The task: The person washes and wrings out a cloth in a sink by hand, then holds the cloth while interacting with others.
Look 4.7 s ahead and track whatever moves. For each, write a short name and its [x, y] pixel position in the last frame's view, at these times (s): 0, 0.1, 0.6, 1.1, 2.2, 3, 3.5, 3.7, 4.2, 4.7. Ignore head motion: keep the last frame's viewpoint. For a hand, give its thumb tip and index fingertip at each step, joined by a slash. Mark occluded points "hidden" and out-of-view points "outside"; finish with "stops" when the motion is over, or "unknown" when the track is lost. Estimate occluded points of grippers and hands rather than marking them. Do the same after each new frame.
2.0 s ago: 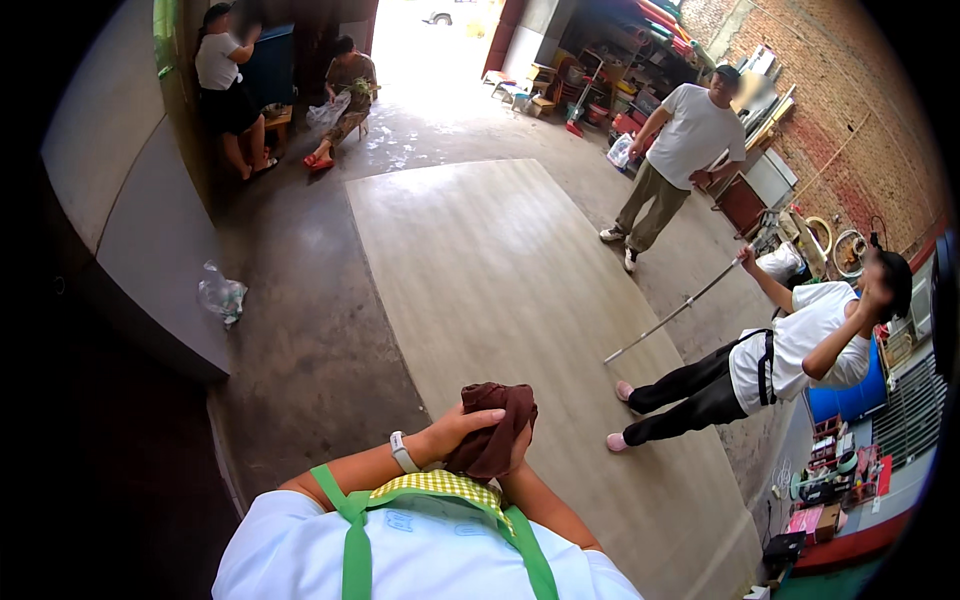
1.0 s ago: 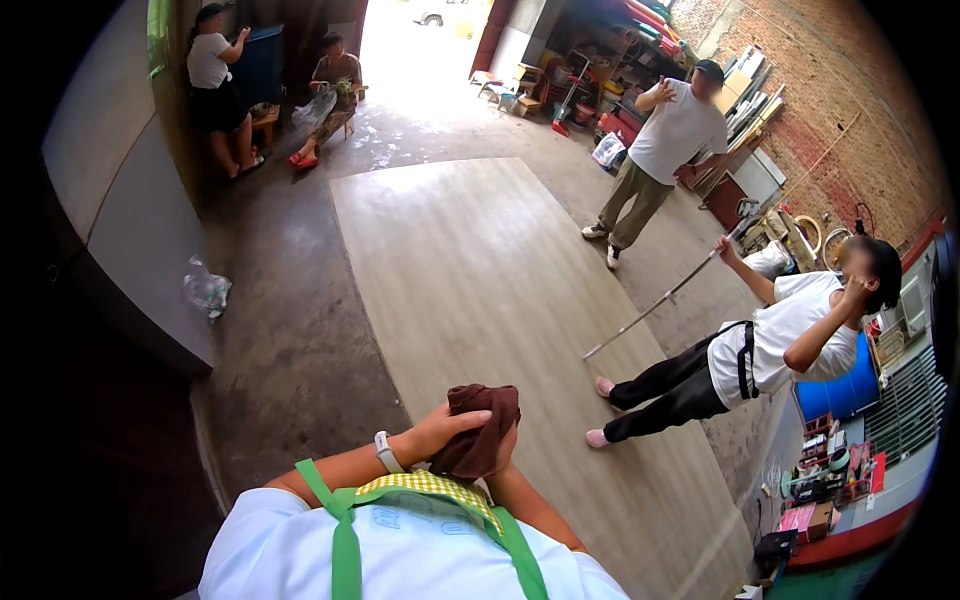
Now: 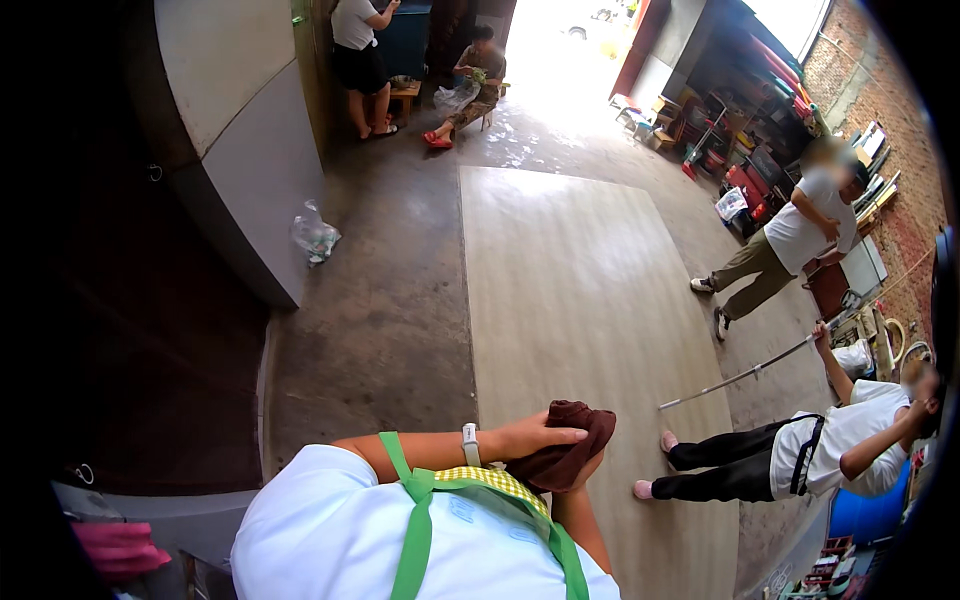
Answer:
dark brown cloth: [569, 446] [568, 445] [569, 446] [556, 446] [556, 445] [563, 445] [572, 434] [596, 439] [549, 430] [542, 437]
left hand: [583, 431]/[591, 425] [583, 433]/[592, 425] [584, 434]/[593, 426] [573, 434]/[583, 428] [575, 431]/[584, 427] [582, 431]/[589, 421] [531, 409]/[530, 408] [518, 400]/[520, 398] [567, 406]/[586, 413] [557, 407]/[581, 421]
right hand: [596, 430]/[580, 412] [595, 429]/[582, 412] [592, 427]/[583, 416] [587, 429]/[564, 411] [577, 427]/[563, 411] [597, 429]/[573, 408] [626, 428]/[593, 408] [645, 430]/[611, 411] [582, 405]/[555, 392] [527, 420]/[528, 401]

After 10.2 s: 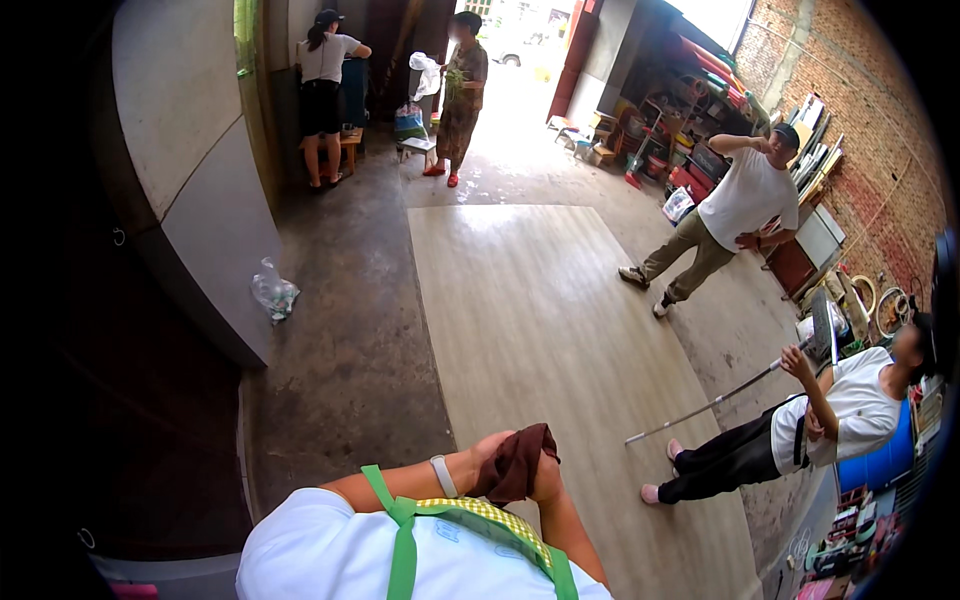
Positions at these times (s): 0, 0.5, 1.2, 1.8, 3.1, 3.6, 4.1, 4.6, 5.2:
dark brown cloth: [516, 460] [507, 461] [508, 466] [515, 458] [500, 427] [533, 455] stops
left hand: [527, 436]/[542, 451] [513, 435]/[532, 448] [513, 437]/[533, 449] [508, 423]/[527, 434] [499, 394]/[512, 399] [540, 427]/[556, 434] [541, 434]/[555, 441] [540, 429]/[554, 438] [539, 425]/[551, 431]
right hand: [527, 445]/[512, 442] [518, 444]/[507, 444] [520, 442]/[510, 443] [538, 438]/[520, 434] [552, 455]/[547, 448] [566, 444]/[539, 432] [561, 444]/[538, 434] [559, 441]/[535, 431] [555, 438]/[533, 429]

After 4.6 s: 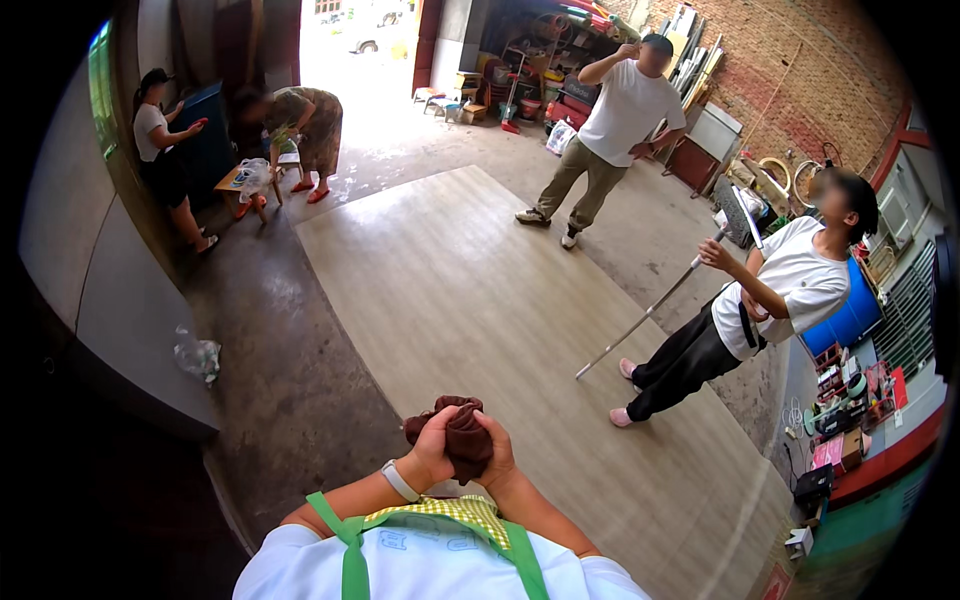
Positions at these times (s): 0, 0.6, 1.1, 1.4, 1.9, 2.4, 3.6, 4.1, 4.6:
dark brown cloth: [461, 436] [461, 433] [462, 435] [463, 435] [461, 436] [463, 438] [470, 436] [483, 438] [486, 437]
left hand: [459, 404]/[475, 408] [455, 400]/[469, 403] [454, 406]/[465, 404] [453, 407]/[464, 406] [468, 421]/[469, 408] [461, 420]/[464, 408] [410, 410]/[413, 403] [408, 413]/[413, 409] [414, 418]/[413, 414]
right hand: [481, 410]/[454, 408] [476, 408]/[452, 406] [473, 410]/[456, 405] [476, 411]/[457, 405] [478, 409]/[455, 404] [478, 409]/[460, 405] [488, 401]/[470, 404] [499, 405]/[485, 407] [504, 402]/[486, 406]

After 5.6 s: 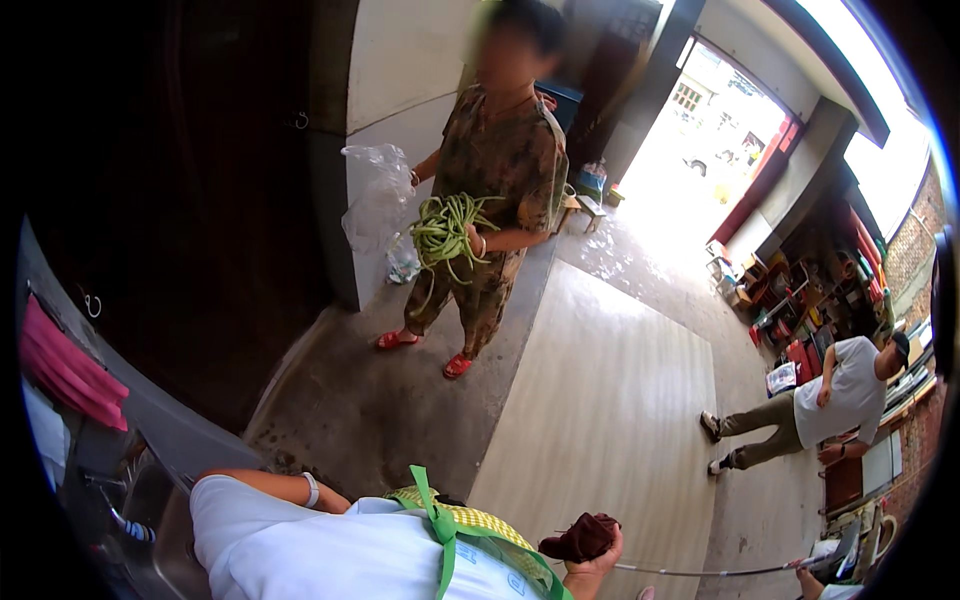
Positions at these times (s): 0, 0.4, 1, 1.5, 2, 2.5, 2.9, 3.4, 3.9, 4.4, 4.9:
dark brown cloth: [582, 538] [582, 514] [609, 561] [639, 586] outside outside outside outside outside stops
left hand: [358, 532]/[360, 537] [428, 460]/[426, 455] [471, 492]/[469, 483] [519, 524]/[516, 513] [547, 549]/[552, 540] [551, 550]/[559, 540] [551, 547]/[557, 539] [545, 544]/[551, 535] stops
right hand: [623, 522]/[612, 514] [619, 496]/[607, 489] [645, 549]/[637, 542] [671, 580]/[662, 571] outside outside unknown

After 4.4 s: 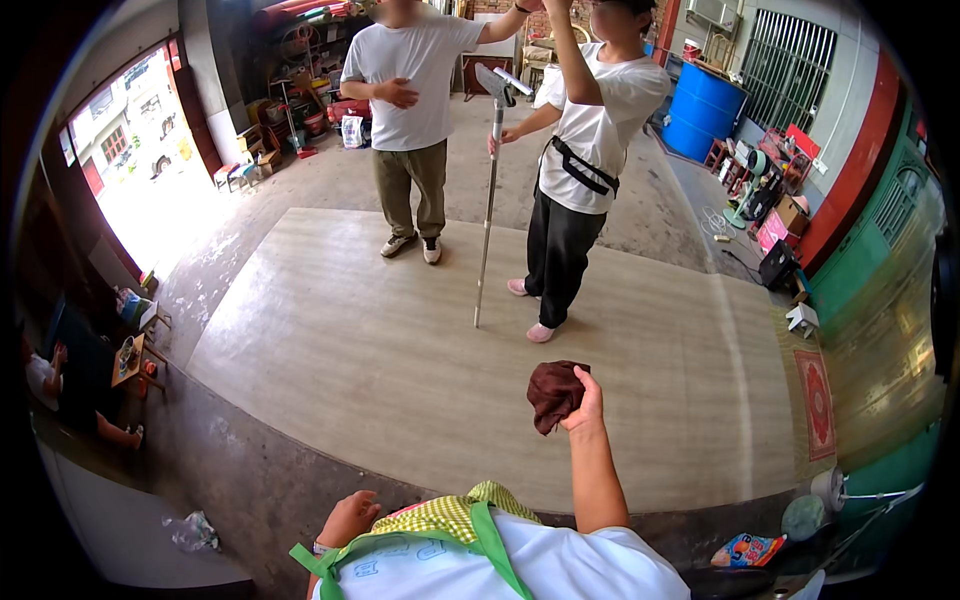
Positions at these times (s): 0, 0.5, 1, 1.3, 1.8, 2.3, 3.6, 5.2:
dark brown cloth: [555, 394] [557, 399] [561, 401] [568, 405] [566, 403] [568, 405] [567, 409] [568, 414]
left hand: [378, 505]/[373, 495] [380, 505]/[374, 495] [383, 504]/[377, 494] [384, 503]/[378, 491] [387, 505]/[380, 493] [387, 507]/[380, 495] [385, 517]/[381, 514] [390, 518]/[383, 517]
right hand: [579, 364]/[562, 364] [580, 369]/[564, 369] [586, 372]/[569, 372] [592, 376]/[576, 375] [590, 376]/[574, 375] [591, 376]/[576, 375] [593, 381]/[577, 380] [594, 387]/[576, 385]

